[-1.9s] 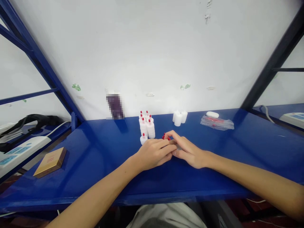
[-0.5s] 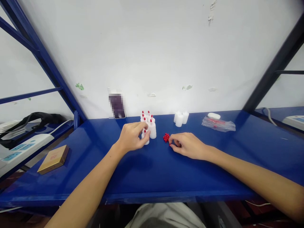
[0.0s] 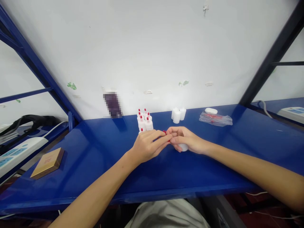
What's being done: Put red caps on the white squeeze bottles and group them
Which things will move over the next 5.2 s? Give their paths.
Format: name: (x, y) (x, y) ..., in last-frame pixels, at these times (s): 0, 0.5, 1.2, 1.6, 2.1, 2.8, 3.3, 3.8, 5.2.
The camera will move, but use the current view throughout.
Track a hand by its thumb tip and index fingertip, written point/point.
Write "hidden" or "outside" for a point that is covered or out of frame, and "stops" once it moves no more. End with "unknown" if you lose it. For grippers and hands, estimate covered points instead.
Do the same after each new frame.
white squeeze bottle: (183, 146) hidden hidden (153, 133) (142, 131) stops
white squeeze bottle: (182, 114) (182, 114) (182, 114) (182, 114) (182, 114) (182, 114) (181, 112) (185, 115) (173, 145)
left hand: (167, 143)/(171, 138) (174, 148)/(171, 149) (176, 151)/(173, 149) (151, 131)/(148, 136) (142, 127)/(139, 128) (164, 147)/(162, 148) (164, 147)/(163, 143) (162, 145)/(164, 140) (168, 146)/(171, 142)
right hand: (170, 141)/(169, 139) (171, 150)/(164, 140) (173, 151)/(166, 144) (170, 137)/(167, 134) (177, 136)/(174, 136) (187, 100)/(185, 93) (182, 106)/(178, 100) (188, 107)/(185, 109) (168, 150)/(165, 152)

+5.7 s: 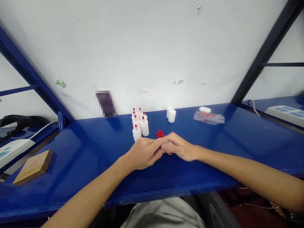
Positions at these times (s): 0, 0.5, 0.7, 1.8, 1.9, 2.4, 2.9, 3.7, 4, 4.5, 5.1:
white squeeze bottle: hidden hidden hidden (167, 140) (168, 143) (175, 134) (175, 135) (166, 135) (165, 136) (169, 143) (165, 146)
left hand: (164, 150)/(170, 142) (164, 151)/(168, 146) (162, 150)/(170, 144) (154, 140)/(154, 142) (159, 144)/(159, 145) (158, 143)/(161, 137) (157, 142)/(159, 139) (157, 143)/(157, 142) (158, 140)/(158, 139) (160, 146)/(165, 145) (162, 146)/(158, 148)
right hand: (162, 147)/(160, 156) (162, 148)/(171, 156) (161, 148)/(163, 156) (159, 147)/(161, 145) (161, 149)/(163, 147) (165, 130)/(169, 129) (170, 122)/(167, 127) (165, 135)/(164, 140) (164, 137)/(162, 141) (159, 145)/(165, 147) (161, 142)/(167, 148)

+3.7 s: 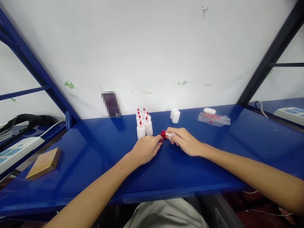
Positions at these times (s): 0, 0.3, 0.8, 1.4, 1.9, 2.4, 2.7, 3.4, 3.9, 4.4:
white squeeze bottle: (171, 136) (170, 136) (173, 144) (169, 147) hidden hidden hidden (152, 140) stops
white squeeze bottle: hidden hidden hidden hidden (175, 135) (177, 137) (179, 143) (162, 137) (152, 133) (152, 135)
small red cap: hidden hidden hidden (164, 144) hidden hidden hidden (152, 136) hidden hidden
small red cap: hidden hidden hidden hidden hidden (167, 137) (166, 139) (156, 132) (150, 128) hidden
left hand: (161, 143)/(161, 142) (162, 141)/(163, 140) (165, 146)/(170, 145) (167, 146)/(163, 148) (156, 139)/(154, 135) (165, 143)/(167, 136) (166, 141)/(166, 139) (171, 152)/(174, 149) (153, 131)/(150, 131) (151, 135)/(149, 132)
right hand: (170, 136)/(169, 140) (168, 138)/(167, 142) (164, 146)/(169, 147) (166, 142)/(171, 149) (171, 137)/(169, 133) (168, 140)/(168, 142) (168, 135)/(171, 144) (168, 152)/(176, 157) (167, 138)/(168, 139) (169, 139)/(165, 137)

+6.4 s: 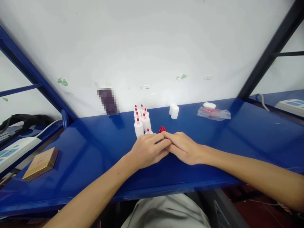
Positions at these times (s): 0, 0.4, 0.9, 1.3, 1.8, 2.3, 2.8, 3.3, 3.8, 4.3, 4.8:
white squeeze bottle: hidden (174, 113) (174, 113) (174, 113) (173, 112) (174, 112) (173, 112) (173, 113) (173, 114) (176, 124) (177, 124)
left hand: (169, 147)/(167, 146) (168, 147)/(169, 146) (147, 127)/(146, 126) (147, 128)/(147, 125) (153, 132)/(155, 131) (164, 150)/(162, 143) (159, 143)/(157, 134) (159, 143)/(157, 136) (159, 142)/(157, 136) (159, 141)/(159, 131) (160, 142)/(159, 138)
right hand: (166, 145)/(168, 147) (164, 146)/(161, 144) (175, 113)/(172, 112) (179, 92)/(177, 91) (175, 99)/(174, 98) (173, 97)/(172, 97) (169, 93)/(171, 97) (167, 96)/(170, 99) (166, 99)/(169, 103) (170, 112)/(170, 115) (179, 114)/(173, 117)

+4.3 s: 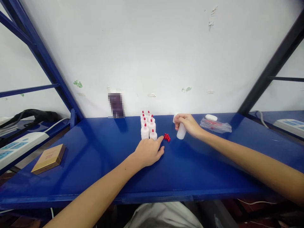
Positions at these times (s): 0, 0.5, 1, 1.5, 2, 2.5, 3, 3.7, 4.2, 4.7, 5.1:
white squeeze bottle: (181, 132) (182, 132) (181, 132) (184, 137) (180, 145) (181, 148) (169, 144) (155, 130) (155, 132) (157, 133) (157, 133)
white squeeze bottle: hidden hidden hidden hidden hidden hidden hidden (186, 132) (181, 133) (176, 140) (176, 142)
small red cap: hidden hidden hidden hidden (174, 147) (168, 145) (162, 143) (151, 126) (153, 127) stops
left hand: (163, 147)/(163, 137) (164, 148)/(163, 144) (166, 149)/(163, 149) (171, 150)/(167, 150) (172, 149)/(173, 148) (172, 154)/(176, 152) (161, 144)/(161, 145) (150, 129)/(150, 127) (152, 127)/(152, 122) (169, 153)/(169, 155) (167, 153)/(168, 153)
right hand: (175, 121)/(175, 123) (183, 123)/(178, 125) (181, 124)/(177, 129) (182, 132)/(179, 138) (173, 152)/(171, 151) (171, 154)/(174, 160) (171, 146)/(174, 152) (172, 134)/(180, 135) (174, 133)/(176, 138) (173, 141)/(168, 139) (173, 143)/(170, 143)

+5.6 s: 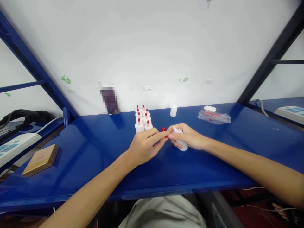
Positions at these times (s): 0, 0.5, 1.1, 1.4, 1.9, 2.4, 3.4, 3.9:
white squeeze bottle: (181, 143) (174, 144) (169, 139) (166, 137) (148, 120) (149, 122) hidden hidden
white squeeze bottle: hidden hidden hidden hidden (182, 129) (179, 132) (179, 96) (175, 101)
small red cap: (167, 136) (169, 144) (163, 138) (161, 134) (145, 115) (147, 117) hidden hidden
left hand: (165, 140)/(168, 135) (167, 145)/(168, 144) (170, 148)/(172, 146) (160, 137)/(161, 135) (145, 118)/(145, 116) (147, 120)/(147, 118) (168, 158)/(160, 161) (172, 156)/(169, 158)
right hand: (167, 136)/(171, 140) (165, 147)/(172, 150) (167, 147)/(173, 153) (169, 138)/(168, 144) (170, 132)/(176, 133) (173, 123)/(171, 130) (185, 80)/(178, 89) (175, 88)/(173, 95)

